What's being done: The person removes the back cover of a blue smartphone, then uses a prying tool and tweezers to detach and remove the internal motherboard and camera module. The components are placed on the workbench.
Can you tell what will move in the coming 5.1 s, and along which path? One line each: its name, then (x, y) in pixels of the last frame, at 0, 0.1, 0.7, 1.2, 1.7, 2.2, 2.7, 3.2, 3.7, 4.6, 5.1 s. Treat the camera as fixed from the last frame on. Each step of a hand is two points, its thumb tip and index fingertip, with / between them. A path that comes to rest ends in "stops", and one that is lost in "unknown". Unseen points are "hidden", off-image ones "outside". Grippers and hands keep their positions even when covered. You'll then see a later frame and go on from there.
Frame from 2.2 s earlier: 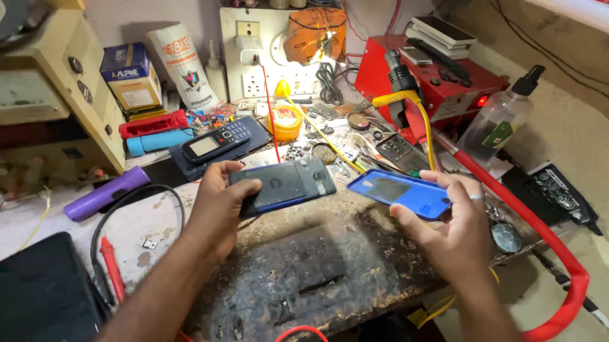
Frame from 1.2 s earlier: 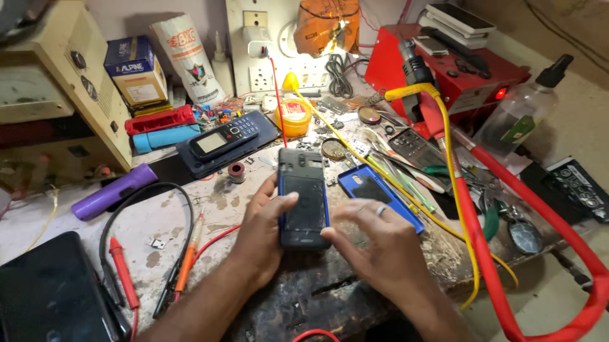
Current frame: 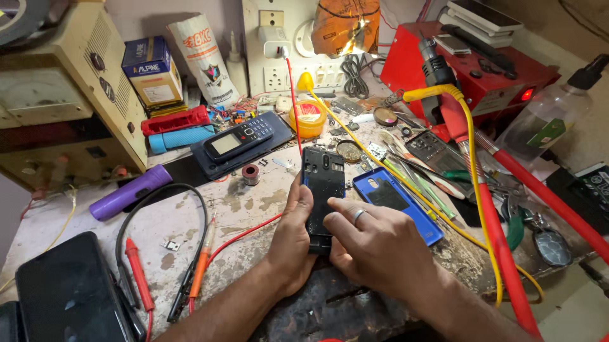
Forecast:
blue smartphone body: (323, 198) (325, 197) (326, 203) (325, 196) (324, 199) (327, 204) (332, 208) (329, 231) (325, 234) (320, 233) (314, 234)
black phone battery: (322, 201) (323, 202) (325, 210) (322, 216) (332, 211) (400, 160) (396, 204) stops
green precision screwdriver: hidden hidden hidden hidden hidden hidden hidden hidden (387, 161) (394, 184) (335, 179)
left hand: (303, 186)/(319, 166) (305, 188)/(324, 169) (299, 184)/(339, 194) (303, 186)/(331, 184) (308, 183)/(330, 182) (302, 187)/(332, 191) (315, 206)/(335, 187) (321, 224)/(321, 203) (313, 225)/(314, 203) (330, 266)/(314, 181) (325, 253)/(305, 174)
right hand: (339, 236)/(335, 222) (337, 238)/(333, 219) (342, 245)/(332, 201) (339, 233)/(320, 198) (328, 245)/(320, 188) (418, 167)/(412, 154) (420, 236)/(401, 219) (421, 190)/(421, 184) (396, 165)/(387, 153) (382, 199)/(407, 158) (330, 195)/(343, 152)

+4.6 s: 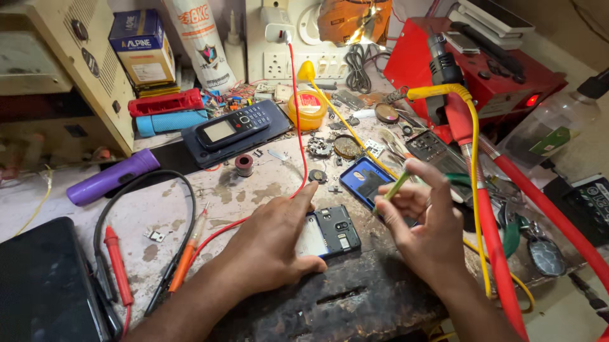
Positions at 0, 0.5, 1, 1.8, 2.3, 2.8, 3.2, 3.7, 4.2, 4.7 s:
blue smartphone body: (314, 237) (309, 237) (309, 236) (307, 236) (306, 242) (308, 242) (311, 242) (306, 244) (305, 245) (313, 248)
green precision screwdriver: (394, 189) (333, 180) (328, 180) (323, 180) (322, 184) (324, 185) (328, 186) stops
left hand: (323, 272)/(310, 181) (319, 257)/(301, 173) (318, 255)/(296, 170) (317, 254)/(295, 170) (294, 223)/(299, 175) (295, 224)/(298, 177) (307, 223)/(307, 199) (312, 225)/(310, 209) (309, 220)/(313, 212) (318, 216)/(316, 214)
right hand: (381, 204)/(410, 162) (327, 197)/(343, 153) (317, 197)/(336, 153) (309, 201)/(330, 158) (315, 202)/(328, 160) (308, 203)/(333, 157) (318, 197)/(333, 156) (325, 197)/(339, 159) (323, 201)/(335, 161) (328, 196)/(343, 153)

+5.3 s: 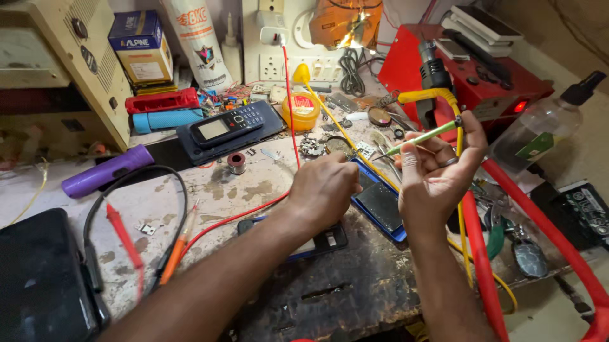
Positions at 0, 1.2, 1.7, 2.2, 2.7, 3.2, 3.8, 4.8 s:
blue smartphone body: (304, 244) (292, 238) (293, 237) (293, 235) (308, 228) (311, 231) (305, 243) (302, 246)
green precision screwdriver: (419, 140) (341, 170) (348, 170) (352, 180) (344, 183) (357, 187) (350, 190) (410, 164)
left hand: (358, 187)/(347, 187) (304, 212)/(304, 207) (306, 211)/(305, 208) (305, 212)/(304, 207) (311, 217)/(320, 213) (314, 221)/(326, 217) (319, 219)/(331, 214) (336, 212)/(339, 213)
right hand: (406, 147)/(463, 118) (334, 180)/(354, 140) (339, 177)/(365, 138) (342, 193)/(365, 155) (332, 203)/(350, 163) (347, 195)/(372, 162) (347, 200)/(362, 164) (400, 171)/(448, 140)

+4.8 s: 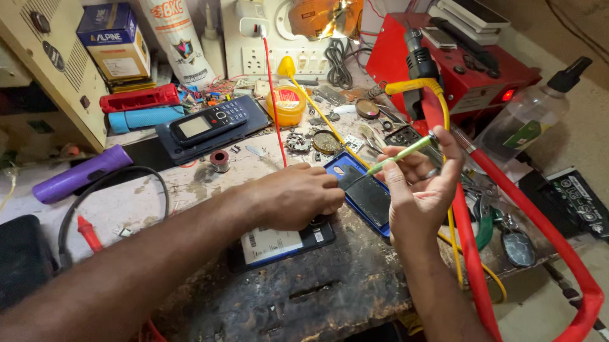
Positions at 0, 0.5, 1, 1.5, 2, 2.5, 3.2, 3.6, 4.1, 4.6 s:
green precision screwdriver: (398, 157) (392, 158) (382, 160) (369, 164) (369, 163) (367, 166) (365, 164) (367, 163) (365, 164) (375, 159)
left hand: (324, 208)/(327, 209) (326, 210)/(323, 203) (319, 214)/(314, 201) (294, 209)/(295, 207) (303, 209)/(305, 207) (308, 208)/(300, 202) (296, 209)/(294, 203) (297, 204)/(283, 204) (296, 209)/(282, 209) (323, 183)/(322, 184)
right hand: (387, 165)/(436, 131) (380, 163)/(427, 132) (372, 169)/(407, 135) (361, 174)/(385, 138) (359, 174)/(385, 138) (356, 176)/(384, 140) (355, 176)/(381, 139) (356, 175)/(382, 137) (355, 175)/(381, 136) (365, 169)/(396, 134)

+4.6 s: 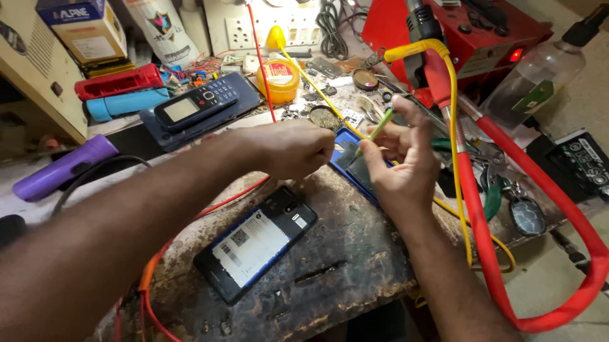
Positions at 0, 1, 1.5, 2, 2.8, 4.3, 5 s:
blue smartphone body: (256, 244) (256, 244) (256, 244) (256, 244) (256, 244) (287, 222) (309, 212)
green precision screwdriver: (376, 130) (390, 126) (389, 126) (389, 129) (362, 137) (320, 155) (369, 136)
left hand: (322, 160)/(321, 161) (345, 149)/(347, 146) (359, 164)/(352, 157) (348, 163)/(349, 161) (321, 176)/(326, 173) (296, 252)/(277, 200) (322, 237)/(309, 183)
right hand: (366, 142)/(398, 101) (375, 136)/(419, 96) (375, 135)/(420, 94) (375, 140)/(416, 100) (350, 147)/(384, 113) (314, 168)/(335, 126) (359, 147)/(393, 108)

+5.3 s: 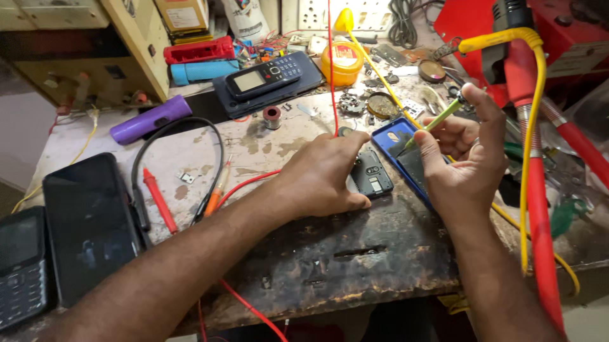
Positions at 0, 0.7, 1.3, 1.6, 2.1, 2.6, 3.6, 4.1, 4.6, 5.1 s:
blue smartphone body: (356, 181) (337, 182) (342, 182) (340, 183) (341, 183) (341, 182) (337, 188) (344, 187) (358, 184) (375, 179)
green precision screwdriver: (435, 123) (393, 142) (378, 136) (372, 138) (367, 136) (370, 137) (371, 139) (394, 133) (448, 117) (446, 118)
left hand: (367, 205)/(366, 139) (343, 213)/(336, 158) (343, 209)/(345, 164) (343, 208)/(346, 166) (342, 207)/(346, 166) (344, 205)/(347, 163) (343, 176)/(351, 167) (350, 176)/(354, 169) (352, 170)/(351, 161) (365, 169)/(357, 161)
right hand: (420, 133)/(468, 96) (383, 157)/(417, 109) (367, 151)/(398, 114) (355, 154)/(389, 115) (358, 153)/(380, 113) (357, 156)/(386, 109) (359, 156)/(387, 115) (383, 143)/(427, 103) (433, 127)/(497, 94) (429, 127)/(482, 96)

